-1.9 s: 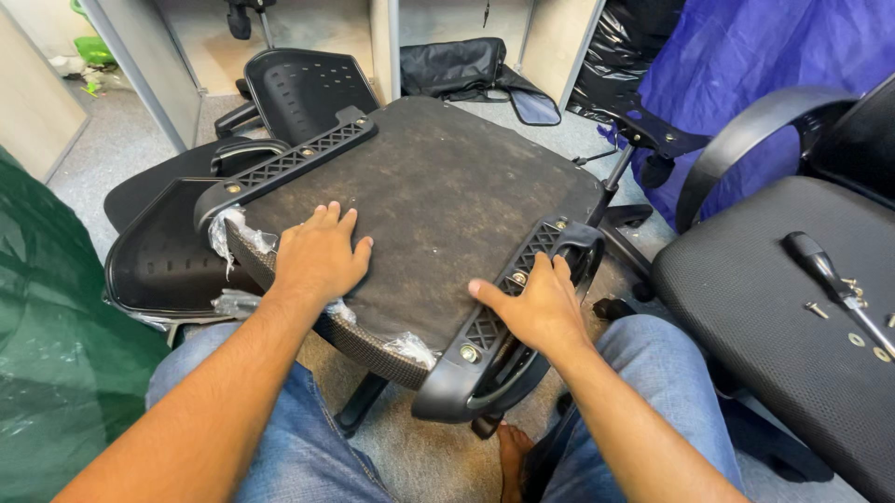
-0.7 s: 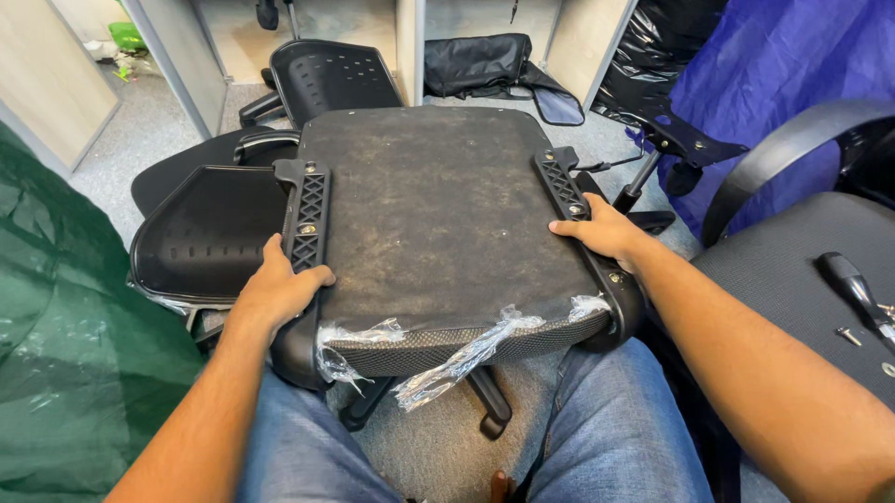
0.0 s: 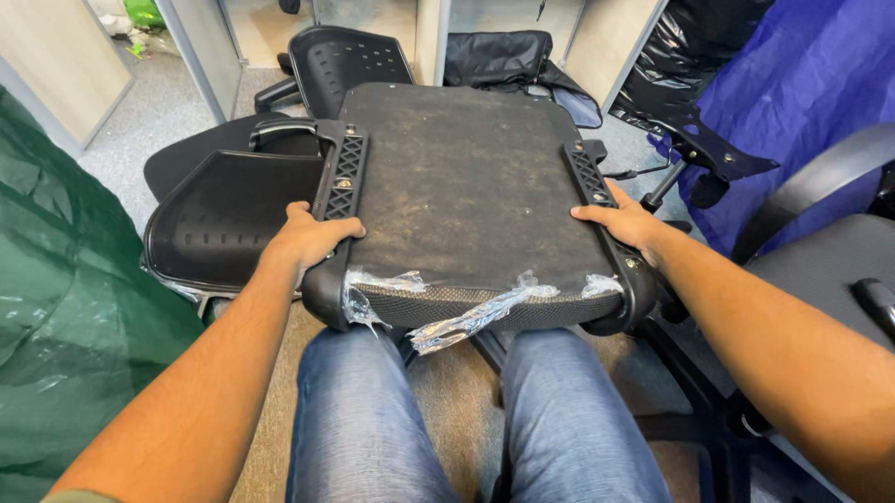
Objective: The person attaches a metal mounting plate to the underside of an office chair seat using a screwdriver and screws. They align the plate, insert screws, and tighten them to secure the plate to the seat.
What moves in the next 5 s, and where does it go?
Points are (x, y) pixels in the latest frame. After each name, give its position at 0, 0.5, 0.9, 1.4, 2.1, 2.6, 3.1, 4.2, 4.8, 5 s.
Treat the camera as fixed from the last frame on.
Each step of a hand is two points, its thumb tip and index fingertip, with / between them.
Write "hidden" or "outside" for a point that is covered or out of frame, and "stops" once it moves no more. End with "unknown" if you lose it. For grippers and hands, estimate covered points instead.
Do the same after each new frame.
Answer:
black office chair seat with armrests: (461, 203) (459, 208) (453, 226) (456, 202) (450, 215) (450, 212) (451, 201) stops
chair base with gas lift and metal mounting plate: (684, 162) (684, 162) (684, 162) (684, 162) (684, 162) (684, 162) (684, 162) (684, 162) (665, 143) (650, 137)
left hand: (358, 232)/(300, 209) (340, 251)/(293, 229) (338, 264)/(292, 247) (344, 262)/(293, 238) (338, 262)/(291, 244) (326, 265)/(276, 242) (485, 226)/(477, 170) (539, 200)/(521, 171) stops
right hand: (571, 212)/(583, 180) (573, 218)/(604, 181) (568, 227)/(587, 194) (576, 225)/(623, 194) (566, 230)/(591, 202) (567, 238)/(586, 199) (606, 187)/(601, 200) (590, 170)/(601, 174) (574, 173)/(589, 171) (560, 158)/(560, 149)

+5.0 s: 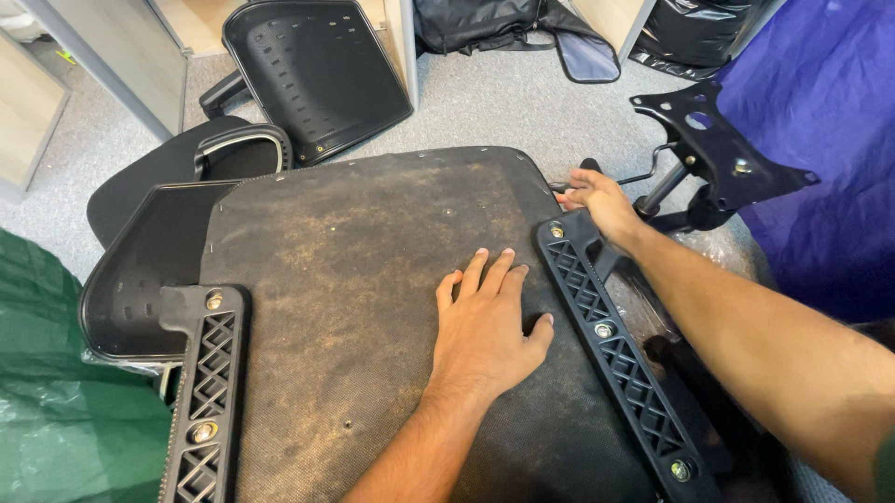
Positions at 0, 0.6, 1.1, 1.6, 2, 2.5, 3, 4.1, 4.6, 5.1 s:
chair base with gas lift and metal mounting plate: (696, 159) (683, 160) (684, 165) (675, 174) (630, 156) (607, 159) (616, 171) (615, 171) (603, 182) (598, 173)
left hand: (544, 320)/(516, 267) (543, 320)/(516, 269) (544, 319)/(517, 268) (545, 316)/(515, 263) (542, 310)/(508, 261) (541, 305)/(505, 258) (530, 305)/(497, 256) stops
right hand: (566, 188)/(565, 168) (669, 168)/(709, 141) (665, 173)/(706, 129) (647, 170)/(691, 141) (606, 156)/(644, 125) (579, 158)/(621, 129) (596, 163)/(614, 195) (587, 173)/(576, 179) (579, 159)/(573, 167) (566, 151)/(566, 158)

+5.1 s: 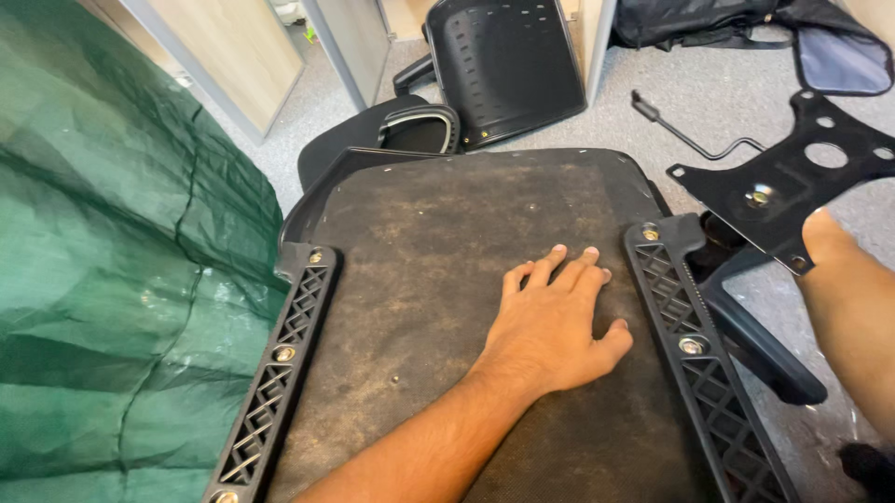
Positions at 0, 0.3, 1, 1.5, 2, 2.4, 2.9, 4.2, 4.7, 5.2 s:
black office chair seat with armrests: (478, 319) (483, 315) (476, 360) (476, 360) (506, 335) (497, 334) (489, 347) (493, 356) (493, 353) (478, 365)
chair base with gas lift and metal mounting plate: (762, 198) (798, 153) (731, 140) outside hidden hidden hidden hidden outside hidden
left hand: (621, 332)/(596, 274) (625, 331)/(599, 274) (630, 347)/(494, 210) (390, 316)/(347, 256) (379, 322)/(346, 269) (374, 315)/(340, 272) (363, 317)/(326, 272) (354, 338)/(326, 273) (349, 336)/(331, 266) (344, 339)/(334, 281)
right hand: (734, 169)/(731, 178) (736, 150)/(737, 161) outside/(784, 3) outside/(667, 48) (505, 105)/(542, 151) (468, 138)/(504, 167) (470, 158)/(493, 179) (492, 264)/(515, 233) (502, 266)/(527, 236) (494, 299)/(519, 261)

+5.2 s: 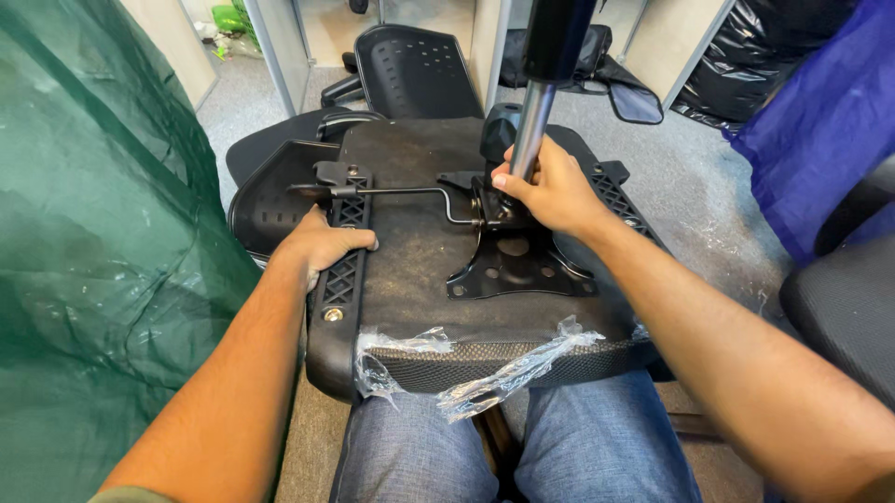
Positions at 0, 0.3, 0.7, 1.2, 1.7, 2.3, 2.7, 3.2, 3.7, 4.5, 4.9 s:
black office chair seat with armrests: (482, 245) (487, 240) (492, 244) (496, 286) (497, 303) (497, 315) stops
chair base with gas lift and metal mounting plate: (512, 207) (512, 215) (512, 215) (512, 215) (512, 215) (505, 289) (507, 316) (507, 292) (476, 250) (505, 258) (505, 257)
left hand: (373, 241)/(345, 210) (365, 239)/(328, 212) (366, 239)/(325, 205) (354, 282)/(315, 235) (366, 300)/(304, 247) (401, 255)/(327, 167) (465, 316)/(469, 248) (468, 300)/(468, 235) (462, 294)/(468, 230) (455, 249)/(464, 230) (413, 240)/(423, 212)
right hand: (501, 181)/(512, 158) (581, 189)/(618, 159) (618, 215)/(625, 235) (642, 271)/(650, 276) (647, 283)/(668, 279) (547, 288)/(557, 226) (530, 275)/(537, 212) (529, 272)/(542, 212) (561, 294)/(561, 275) stops

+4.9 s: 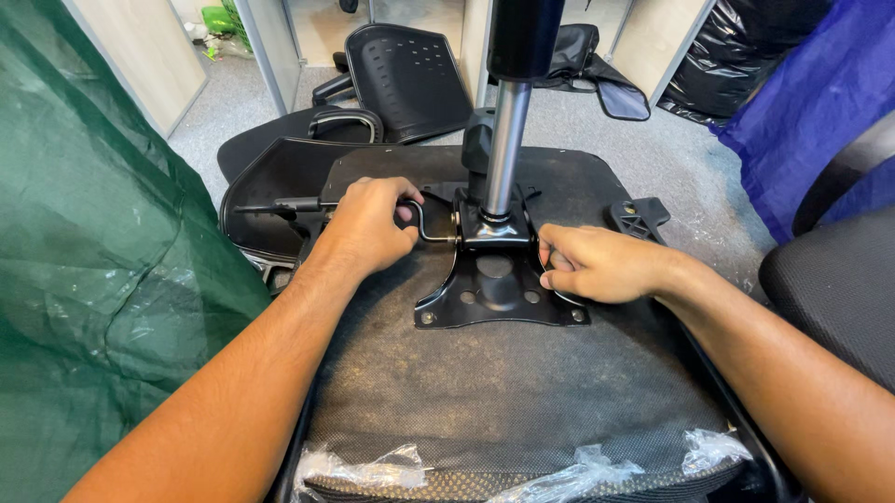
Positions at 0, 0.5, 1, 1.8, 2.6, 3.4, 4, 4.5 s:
left hand: (408, 230)/(417, 202) (410, 211)/(412, 198) (431, 281)/(438, 267) (432, 293)/(443, 277) (420, 300)/(436, 280) (428, 298)/(435, 283) stops
right hand: (546, 283)/(551, 263) (553, 281)/(559, 282) (561, 293)/(568, 289) (576, 302)/(570, 296) stops

